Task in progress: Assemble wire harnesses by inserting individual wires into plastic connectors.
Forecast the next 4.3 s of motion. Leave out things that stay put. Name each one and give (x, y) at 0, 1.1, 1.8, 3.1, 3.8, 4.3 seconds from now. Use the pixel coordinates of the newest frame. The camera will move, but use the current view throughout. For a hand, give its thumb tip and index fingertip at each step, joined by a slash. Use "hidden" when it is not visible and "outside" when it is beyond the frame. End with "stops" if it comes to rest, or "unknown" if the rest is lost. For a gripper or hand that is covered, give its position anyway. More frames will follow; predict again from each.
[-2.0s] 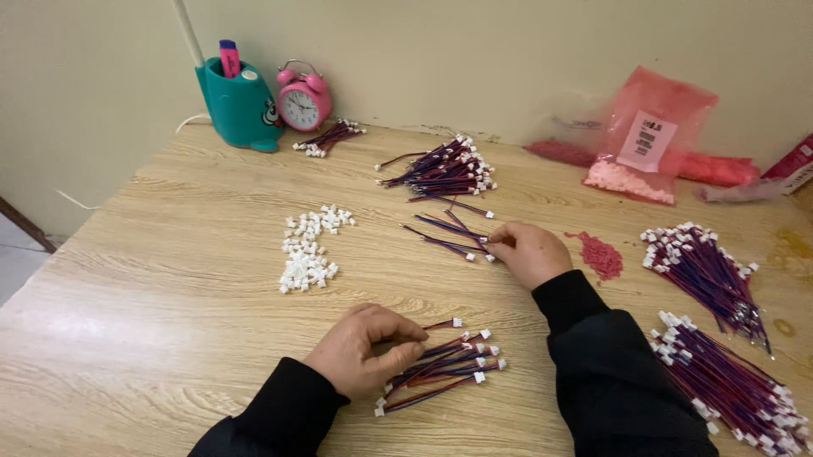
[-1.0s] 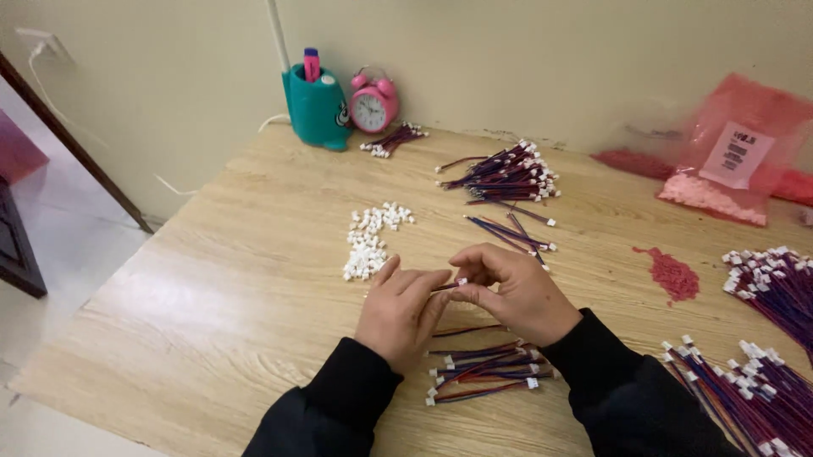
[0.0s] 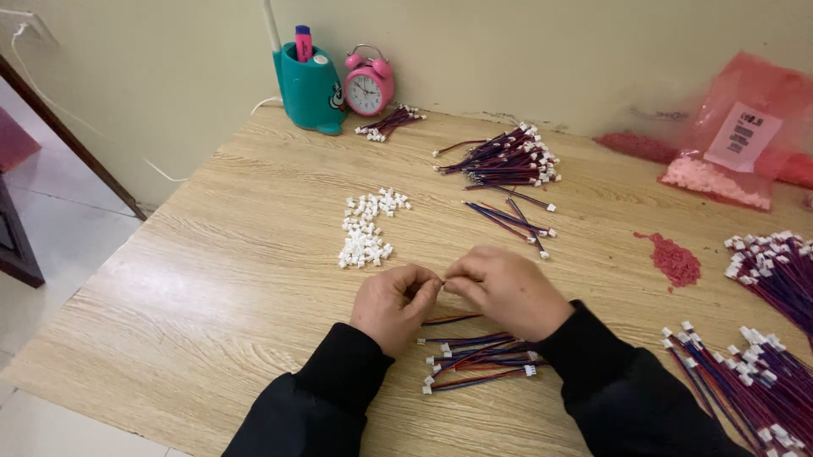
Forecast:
red and blue wire set: (443, 281) (437, 267) (440, 267) (440, 264) (445, 275) (449, 278)
left hand: (433, 283)/(438, 284) (424, 264)/(426, 265) (424, 261)/(425, 264) (420, 257)/(422, 258) (411, 260)/(415, 261) (396, 260)/(390, 247)
right hand: (446, 281)/(447, 279) (441, 267)/(440, 280) (438, 261)/(438, 279) (443, 262)/(441, 273) (446, 273)/(442, 275) (450, 277)/(447, 280)

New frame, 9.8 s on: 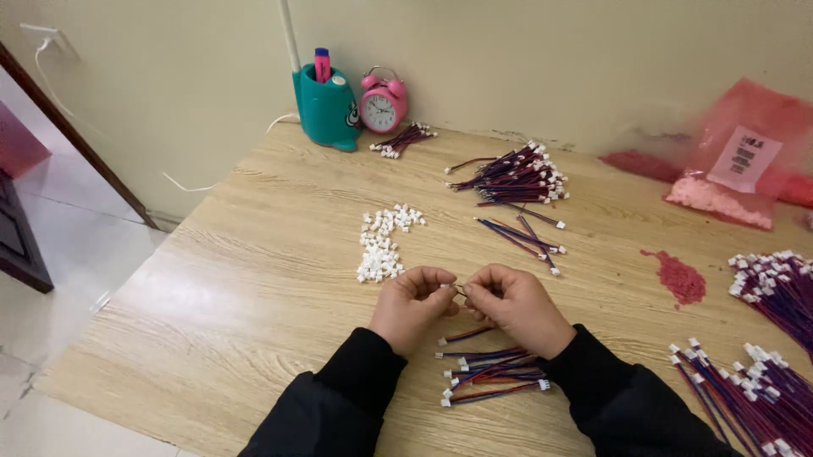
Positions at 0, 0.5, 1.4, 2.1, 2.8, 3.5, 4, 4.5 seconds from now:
right hand: (467, 288)/(469, 290) (466, 294)/(469, 292) (465, 291)/(465, 289) (468, 292)/(468, 291) (466, 281)/(458, 275) (469, 288)/(471, 293) (471, 289)/(479, 297) (474, 286)/(482, 297)

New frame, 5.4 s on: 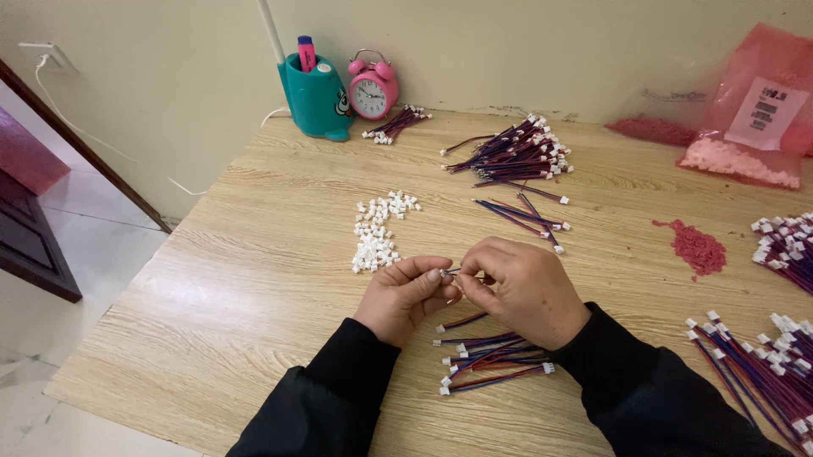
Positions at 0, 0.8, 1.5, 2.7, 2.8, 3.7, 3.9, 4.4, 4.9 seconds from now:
right hand: (461, 275)/(470, 282) (463, 275)/(474, 285) (464, 278)/(480, 287) (458, 275)/(463, 278) (459, 277)/(456, 271) (459, 273)/(466, 273) stops

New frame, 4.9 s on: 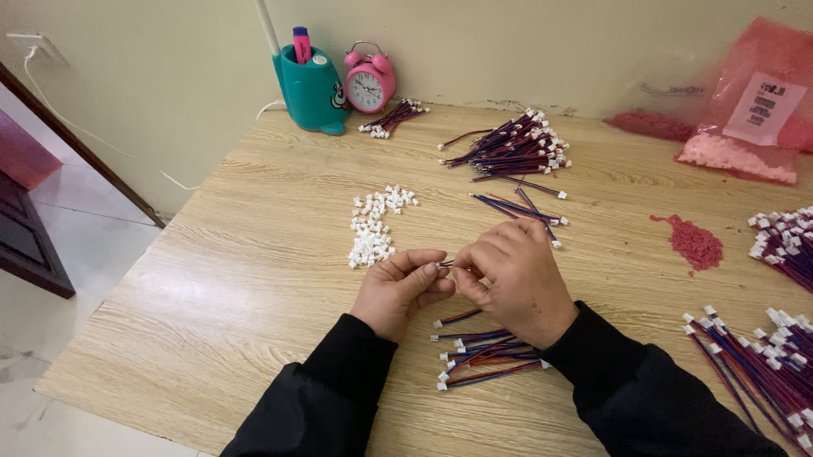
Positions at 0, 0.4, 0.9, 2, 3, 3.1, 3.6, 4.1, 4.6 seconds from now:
red and blue wire set: (453, 265) (452, 269) (473, 319) stops
small white plastic connector: (440, 265) (440, 267) (428, 321) stops
red and blue wire set: (507, 209) (507, 209) (520, 212) (480, 259) (454, 276) (457, 274) (455, 267) (454, 271) (468, 266)
left hand: (435, 267)/(441, 255) (435, 271)/(440, 259) (438, 285)/(445, 277) (449, 272)/(446, 250) (447, 278)/(454, 279) (448, 276)/(455, 276) (444, 267)/(446, 267) (442, 270)/(447, 271) (385, 256)/(389, 249)
right hand: (457, 265)/(465, 270) (446, 271)/(454, 272) (565, 217)/(565, 208) (488, 258)/(484, 259) (457, 277)/(459, 281) (459, 274)/(460, 280) (464, 264)/(466, 272) (458, 271)/(455, 271) (473, 265)/(470, 269)

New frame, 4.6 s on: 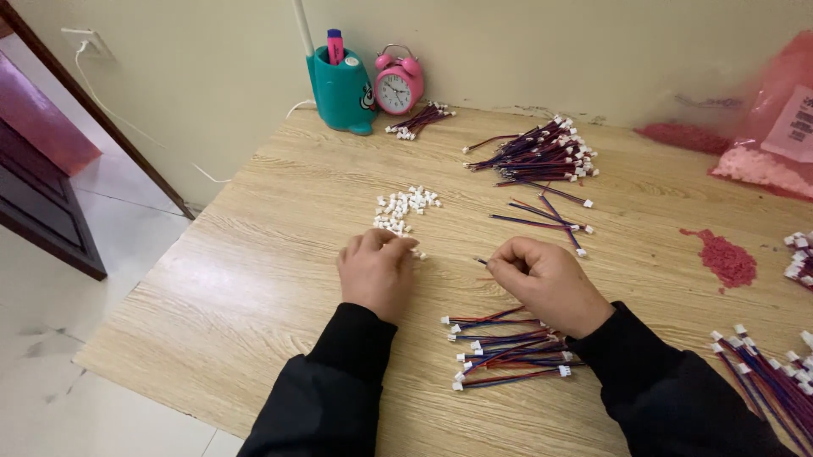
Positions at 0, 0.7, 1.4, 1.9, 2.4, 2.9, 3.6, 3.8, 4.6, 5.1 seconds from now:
red and blue wire set: (490, 267) (486, 274) (484, 271) (478, 275) stops
left hand: (407, 253)/(411, 247) (437, 263)/(437, 259) (467, 270)/(467, 269) (465, 271)/(465, 274) (463, 268)/(464, 270) (458, 269)/(461, 271) (455, 271)/(458, 257) (456, 273)/(459, 263) stops
right hand: (494, 266)/(491, 270) (489, 272)/(486, 276) (487, 275)/(486, 277) (482, 277)/(479, 282) (483, 276)/(480, 277) (477, 280)/(474, 277) (484, 274)/(481, 275) (484, 274)/(481, 275) (483, 275)/(484, 282) (481, 278)/(484, 283)

